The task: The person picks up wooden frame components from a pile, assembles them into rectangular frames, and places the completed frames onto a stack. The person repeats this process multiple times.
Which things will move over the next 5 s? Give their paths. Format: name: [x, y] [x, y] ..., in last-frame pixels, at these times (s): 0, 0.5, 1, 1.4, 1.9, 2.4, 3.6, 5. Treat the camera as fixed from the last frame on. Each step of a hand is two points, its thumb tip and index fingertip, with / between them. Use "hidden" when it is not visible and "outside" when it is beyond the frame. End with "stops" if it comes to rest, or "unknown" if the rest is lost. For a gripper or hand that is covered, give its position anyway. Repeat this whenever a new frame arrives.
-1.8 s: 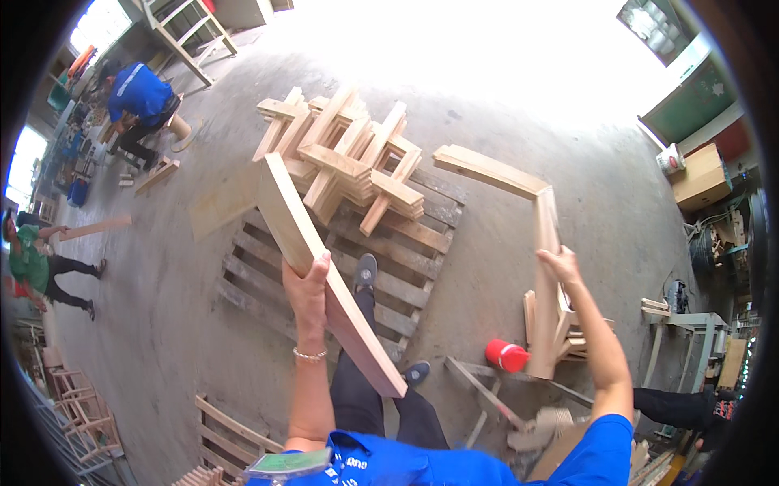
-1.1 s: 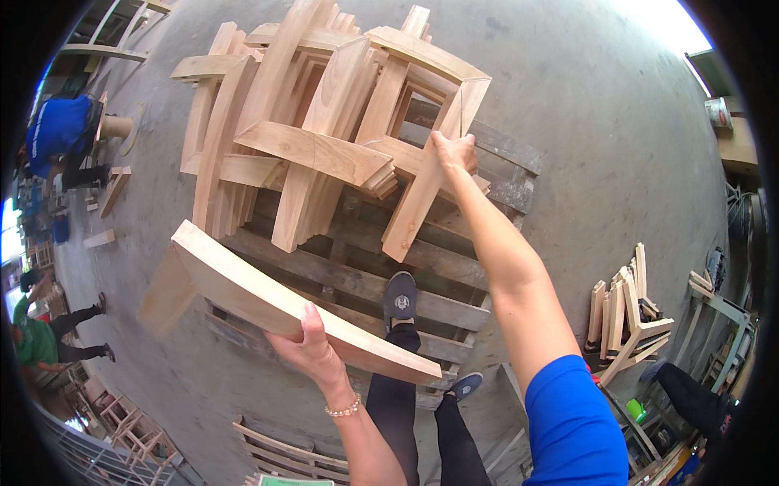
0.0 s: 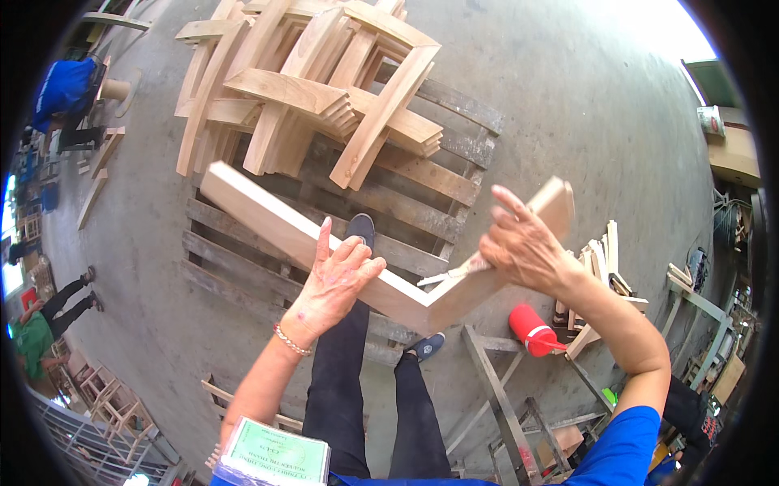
L-shaped wooden frame piece: [389, 294] [396, 94] [362, 96] [363, 96] [372, 98] stops
L-shaped wooden frame piece: hidden hidden hidden hidden hidden outside [503, 91] [413, 65]
small metal scraper knife: [453, 275] [450, 95] [389, 72] [390, 115] hidden hidden hidden hidden
left hand: [353, 281]/[382, 262] [297, 236]/[286, 218] [309, 206]/[302, 191] [321, 210]/[313, 197] [335, 198]/[332, 183] [425, 275]/[429, 258] [350, 232]/[345, 218] [413, 260]/[414, 250]
right hand: [484, 252]/[493, 244] [446, 105]/[454, 121] [389, 81]/[397, 81] [406, 133]/[410, 101] [436, 156]/[437, 155] outside [479, 108]/[505, 109] outside

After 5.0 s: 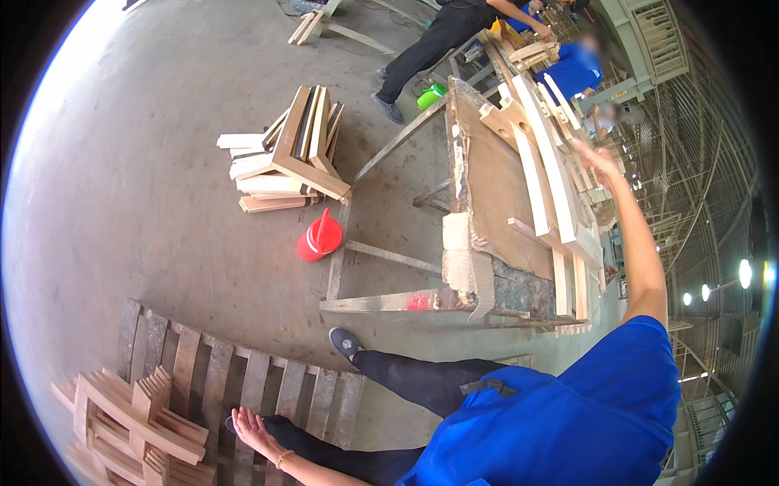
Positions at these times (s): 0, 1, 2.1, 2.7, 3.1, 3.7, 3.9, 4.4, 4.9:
L-shaped wooden frame piece: [556, 170] [56, 348] [139, 421] stops
L-shaped wooden frame piece: [533, 188] [533, 188] [533, 188] [533, 188] [533, 188] [375, 88] [307, 61] [106, 397] [118, 421]
small metal scraper knife: hidden [66, 375] [142, 407] [175, 424] hidden hidden hidden [92, 383] [235, 399]
left hand: [233, 413]/[229, 406] [241, 429]/[234, 428] [199, 450]/[196, 445] [215, 450]/[211, 439] [232, 407]/[230, 396] [251, 382]/[251, 374] [242, 396]/[241, 387] [233, 467]/[232, 462] [204, 447]/[194, 470]
right hand: [571, 134]/[576, 151] [87, 404]/[69, 355] [149, 402]/[123, 394] [180, 405]/[177, 403] [535, 163]/[535, 158] [530, 177]/[540, 160] [364, 177]/[367, 134] [112, 413]/[107, 380] [242, 404]/[254, 399]

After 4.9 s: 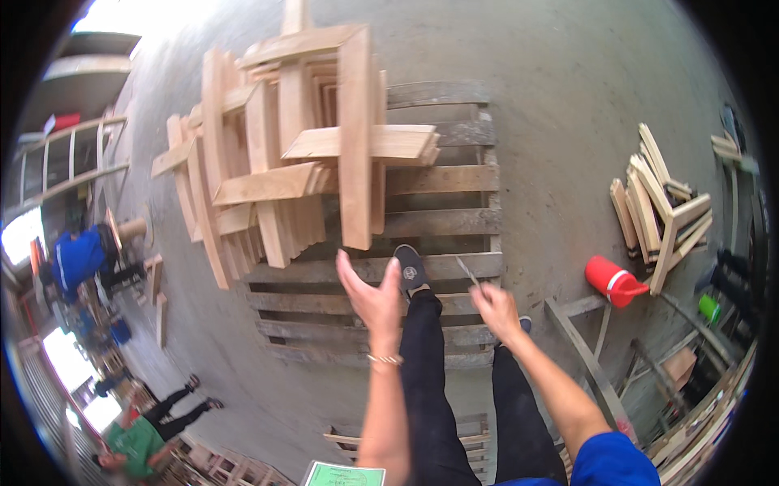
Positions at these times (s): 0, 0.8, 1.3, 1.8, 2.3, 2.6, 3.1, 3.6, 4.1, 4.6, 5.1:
small metal scraper knife: [471, 276] [505, 391] [505, 395] outside outside outside outside outside hidden hidden hidden
left hand: [396, 262]/[342, 251] [344, 278]/[293, 250] [456, 444]/[426, 417] outside/[503, 462] outside outside outside unknown
right hand: [473, 290]/[482, 299] [507, 402]/[506, 405] [505, 416]/[495, 397] outside outside outside outside outside unknown

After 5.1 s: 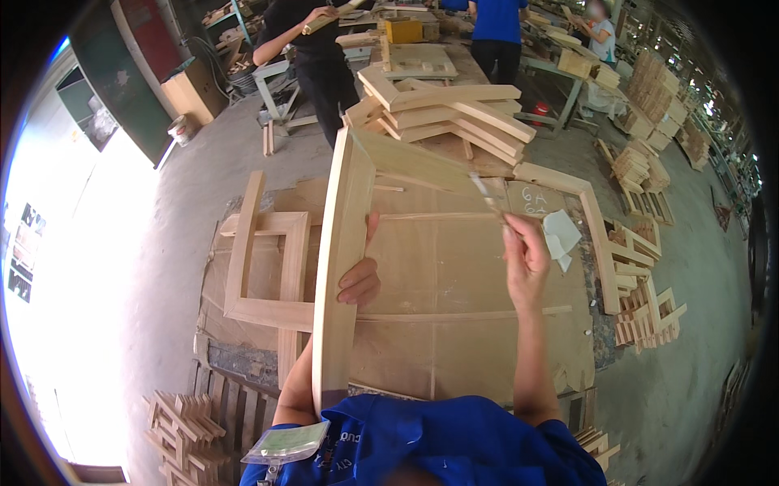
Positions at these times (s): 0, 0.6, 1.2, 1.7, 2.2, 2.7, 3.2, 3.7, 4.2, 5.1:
L-shaped wooden frame piece: [347, 207] [342, 248] [350, 264] [281, 242] [288, 237] stops
L-shaped wooden frame piece: hidden hidden hidden hidden [459, 76] [460, 90] [478, 101] [427, 195] [438, 209] [426, 207]
small metal scraper knife: [489, 199] [371, 178] [442, 245] [517, 264] [550, 175] [556, 133] [545, 128] [532, 309] [518, 208] [523, 189]
left hand: [339, 237]/[376, 215] [337, 281]/[377, 257] [318, 314]/[360, 266] [292, 262]/[270, 254] [284, 269]/[258, 250] [279, 286]/[293, 290] [332, 240]/[332, 233] [422, 184]/[414, 174] [455, 280]/[450, 261] [398, 235]/[416, 237]
right hand: [510, 228]/[510, 208] [407, 199]/[392, 184] [470, 268]/[460, 255] [520, 288]/[517, 280] [532, 175]/[514, 183] [541, 122]/[529, 136] [519, 131]/[518, 126] [502, 315]/[490, 314] [537, 247]/[534, 232] [538, 237]/[537, 218]

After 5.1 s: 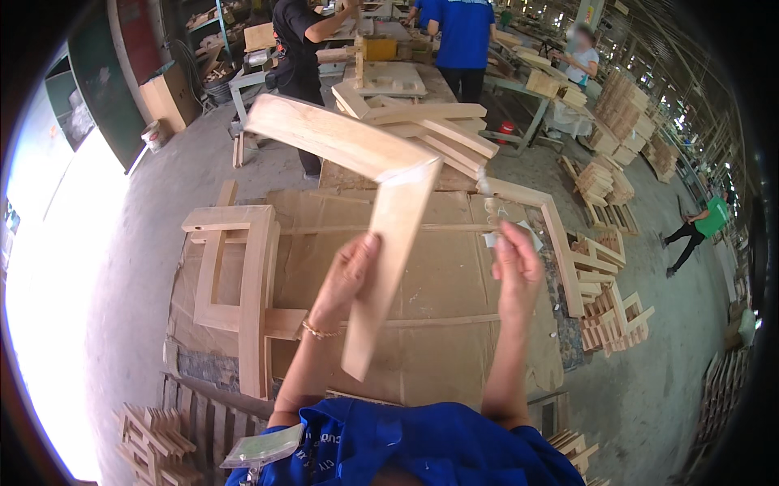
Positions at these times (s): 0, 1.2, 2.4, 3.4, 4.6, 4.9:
L-shaped wooden frame piece: [399, 213] [343, 246] [409, 260] [421, 297] stops
L-shaped wooden frame piece: [414, 113] [414, 113] [414, 113] [414, 113] [442, 254] [432, 253]
small metal scraper knife: [489, 197] [408, 257] [422, 348] [450, 121] [405, 265] [390, 319]
left hand: [372, 238]/[388, 242] [342, 265]/[352, 274] [399, 276]/[406, 275] [388, 279]/[394, 295] [323, 216]/[337, 196] [303, 232]/[313, 207]
right hand: [503, 241]/[502, 223] [438, 284]/[432, 269] [418, 359]/[436, 329] [435, 123]/[430, 133] [449, 282]/[428, 264] [441, 325]/[417, 309]

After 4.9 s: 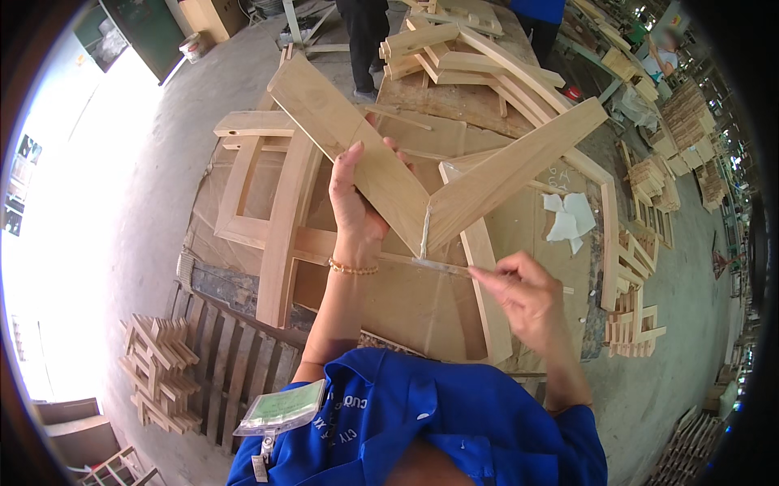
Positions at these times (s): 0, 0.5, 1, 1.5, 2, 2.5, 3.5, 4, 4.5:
L-shaped wooden frame piece: [477, 194] [462, 210] [459, 258] [521, 191] [486, 218] [477, 224] [434, 220] [443, 228] [438, 223]
small metal scraper knife: [444, 267] [520, 272] [510, 299] [566, 264] [530, 273] [516, 272] [467, 180] [461, 182] [423, 222]
left hand: [358, 146]/[371, 120] [341, 158]/[367, 131] [359, 150]/[416, 150] [378, 141]/[409, 141] [445, 170]/[450, 171] [428, 178]/[432, 171] [364, 176]/[377, 178] [383, 174]/[393, 173] [378, 175]/[388, 177]
right hand: [497, 285]/[480, 264] [522, 270]/[533, 224] [529, 293]/[527, 238] [547, 283]/[514, 263] [502, 298]/[475, 282] [490, 298]/[462, 283] [486, 216]/[485, 191] [480, 222]/[479, 200] [453, 252]/[456, 226]

